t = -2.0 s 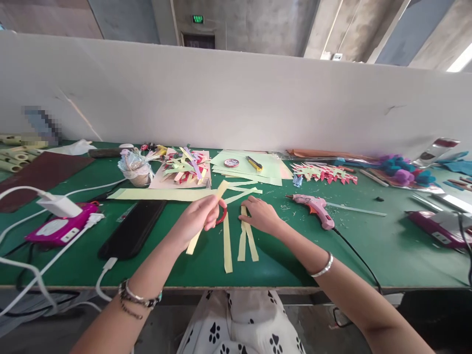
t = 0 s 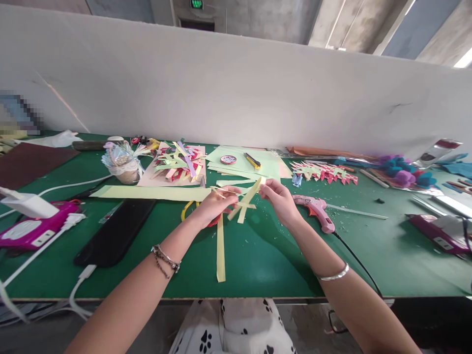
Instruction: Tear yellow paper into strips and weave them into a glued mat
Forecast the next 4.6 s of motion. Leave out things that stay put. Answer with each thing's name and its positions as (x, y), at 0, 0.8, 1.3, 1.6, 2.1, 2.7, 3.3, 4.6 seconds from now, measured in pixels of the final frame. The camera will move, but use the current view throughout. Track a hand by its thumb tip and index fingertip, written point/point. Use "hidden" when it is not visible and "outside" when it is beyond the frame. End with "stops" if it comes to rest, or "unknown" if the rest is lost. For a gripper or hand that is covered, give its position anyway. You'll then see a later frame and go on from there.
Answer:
folded yellow paper strip: (232, 200) (216, 195) (218, 203) (216, 207) (208, 164) (221, 189) (219, 199) (219, 199)
folded yellow paper strip: (248, 198) (254, 191) (265, 203) (253, 227) stops
folded pale green paper strip: (237, 190) (237, 190) (237, 190) (237, 190) (231, 193) (252, 197) (245, 202) (218, 190)
left hand: (241, 196)/(242, 194) (222, 178)/(227, 170) (218, 176)/(223, 175) (217, 183)/(223, 172) (222, 182)/(229, 180) (218, 176)/(230, 178) (214, 170)/(221, 174) (210, 171)/(213, 170)
right hand: (261, 185)/(264, 190) (272, 180)/(272, 184) (277, 181)/(282, 194) (247, 199)/(248, 206) (248, 191)/(244, 190) (265, 177)/(266, 179) (262, 183)/(255, 182) (264, 179)/(250, 186)

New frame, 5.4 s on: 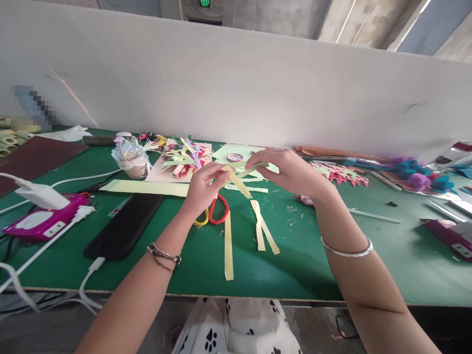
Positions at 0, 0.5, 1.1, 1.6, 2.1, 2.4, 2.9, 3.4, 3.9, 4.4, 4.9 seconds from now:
folded yellow paper strip: (237, 182) (245, 185) (239, 194) (230, 192) (231, 194) (232, 195) (228, 179) (231, 169) (249, 190) (254, 188) (235, 173)
folded pale green paper strip: (249, 172) (239, 176) (232, 183) (239, 178) (237, 178) (239, 173) (221, 166) (218, 177) (227, 169) (230, 172) (225, 190)
left hand: (231, 173)/(235, 172) (231, 171)/(231, 170) (229, 170)/(227, 171) (233, 173)/(232, 174) (236, 179)/(238, 170) (236, 177)/(236, 167) (226, 168)/(222, 164) (226, 169)/(225, 165) (234, 175)/(233, 175) (235, 176)/(233, 174) (233, 174)/(230, 177)
right hand: (262, 167)/(246, 170) (255, 164)/(245, 165) (251, 170)/(239, 169) (249, 175)/(233, 167) (247, 173)/(235, 166) (246, 174)/(233, 159) (227, 185)/(229, 183) (240, 170)/(240, 174) (232, 180)/(236, 187) (237, 177)/(239, 182) (232, 177)/(239, 186)

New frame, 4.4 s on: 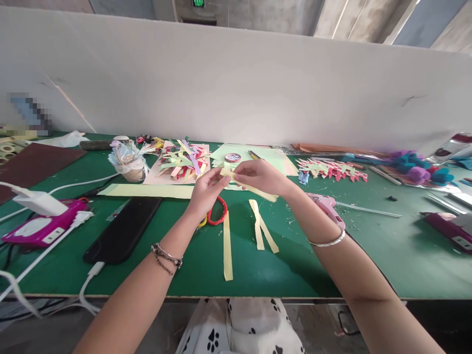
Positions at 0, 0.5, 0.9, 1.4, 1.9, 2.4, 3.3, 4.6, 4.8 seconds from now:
folded yellow paper strip: (251, 188) (232, 174) (231, 171) (234, 174) (231, 171) (230, 175) (229, 173) (232, 176) (233, 173)
folded pale green paper strip: (226, 173) (221, 190) (222, 190) (223, 189) (225, 191) (222, 196) (219, 193) (226, 198) (226, 195)
left hand: (231, 177)/(230, 174) (229, 174)/(227, 178) (227, 173)/(225, 174) (227, 174)/(225, 174) (229, 175)/(226, 169) (230, 176)/(234, 173) (229, 172)/(228, 179) (236, 180)/(235, 187) (238, 180)/(239, 185)
right hand: (234, 177)/(236, 182) (228, 177)/(235, 186) (231, 172)/(235, 177) (233, 167)/(238, 176) (236, 169)/(239, 175) (235, 179)/(236, 184) (232, 173)/(237, 180) (238, 174)/(238, 179) (239, 170)/(240, 174)

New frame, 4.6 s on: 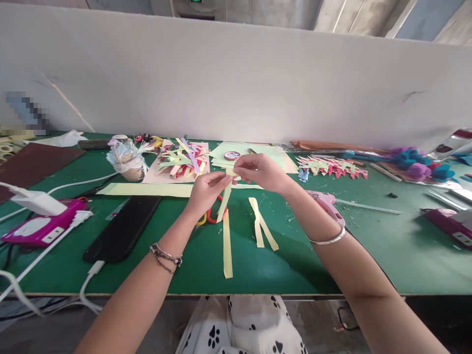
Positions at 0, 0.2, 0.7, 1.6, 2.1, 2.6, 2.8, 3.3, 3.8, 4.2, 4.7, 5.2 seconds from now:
folded yellow paper strip: (231, 174) (232, 171) (236, 164) (225, 176) (244, 180) (247, 193) (250, 195) (243, 215) (234, 223) (233, 223) (236, 222) (240, 216)
folded yellow paper strip: (260, 222) (260, 222) (260, 222) (261, 223) (266, 203) (271, 187) (268, 188) (271, 184) (269, 185) (280, 180) (273, 182) (266, 194)
folded pale green paper strip: (225, 197) (224, 193) (224, 172) (223, 160) (227, 161) (239, 167) (233, 157) (231, 201) (258, 181) (255, 180) (251, 180) (249, 178)
left hand: (235, 178)/(234, 185) (236, 178)/(238, 183) (224, 170)/(220, 179) (224, 174)/(227, 175) (227, 176)/(230, 178) (232, 177)/(231, 171) (234, 178)/(230, 176) (239, 185)/(238, 185) (241, 189)/(237, 193) (239, 188)/(235, 191) (239, 187)/(236, 189) (238, 183)/(236, 183)
right hand: (236, 172)/(237, 177) (237, 168)/(238, 172) (237, 163)/(236, 167) (252, 202)/(259, 203) (266, 182)/(266, 190) (278, 165)/(277, 175) (275, 167)/(274, 177) (280, 164)/(281, 170) (283, 166)/(285, 173) (286, 164)/(286, 172) (275, 168)/(275, 176) (262, 174)/(265, 179)

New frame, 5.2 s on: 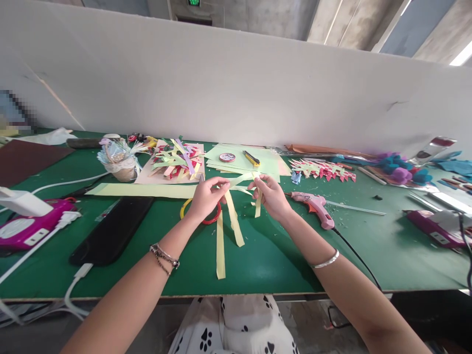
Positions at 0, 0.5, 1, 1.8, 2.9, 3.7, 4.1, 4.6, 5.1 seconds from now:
folded yellow paper strip: (234, 217) (233, 215) (233, 212) (237, 212) (249, 200) (251, 202) (245, 197) stops
folded yellow paper strip: (259, 196) (257, 199) (255, 199) (248, 197) (253, 201) (254, 204) (248, 198) stops
left hand: (232, 185)/(231, 185) (229, 183)/(228, 180) (229, 182)/(228, 178) (232, 182)/(228, 178) (237, 185)/(235, 184) (239, 186)/(238, 186) (242, 190)/(242, 190) (244, 192)/(240, 202) (245, 193)/(244, 200)
right hand: (256, 176)/(259, 181) (251, 187)/(246, 186) (249, 184)/(245, 191) (242, 187)/(238, 196) (246, 184)/(244, 192) (243, 189)/(243, 195) (244, 186)/(245, 195) (246, 187)/(247, 196) (247, 188)/(249, 198)

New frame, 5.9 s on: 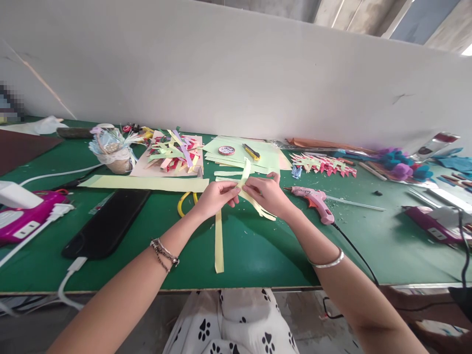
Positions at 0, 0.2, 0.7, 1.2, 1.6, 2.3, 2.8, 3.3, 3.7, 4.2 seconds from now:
folded yellow paper strip: (252, 202) (251, 204) (250, 204) (249, 203) (247, 206) (232, 189) (226, 181) (223, 181) (226, 194) (227, 221)
folded yellow paper strip: (260, 207) (259, 209) (259, 208) (256, 208) (254, 210) (238, 189) (233, 180) (231, 172) (233, 170) (240, 200)
folded pale green paper strip: (246, 171) (246, 172) (253, 171) (259, 166) (259, 168) (233, 150) (234, 144) (221, 146) (221, 139) (240, 162)
straight yellow paper strip: (218, 239) (218, 239) (218, 239) (218, 239) (218, 239) (218, 239) (225, 237) (268, 188) (274, 174) (276, 173)
left hand: (244, 191)/(243, 195) (243, 188)/(241, 196) (243, 188)/(241, 195) (242, 186)/(238, 198) (240, 185)/(235, 200) (221, 168)/(213, 185) (218, 160)/(207, 178) (209, 155)/(211, 166) (203, 152)/(201, 167) (216, 170)/(215, 185)
right hand: (247, 186)/(251, 196) (244, 187)/(250, 197) (241, 185)/(247, 190) (242, 183)/(242, 187) (239, 183)/(243, 190) (219, 220)/(226, 217) (223, 234)/(210, 215) (262, 185)/(262, 190) (277, 172)/(277, 188) (281, 168)/(283, 187)

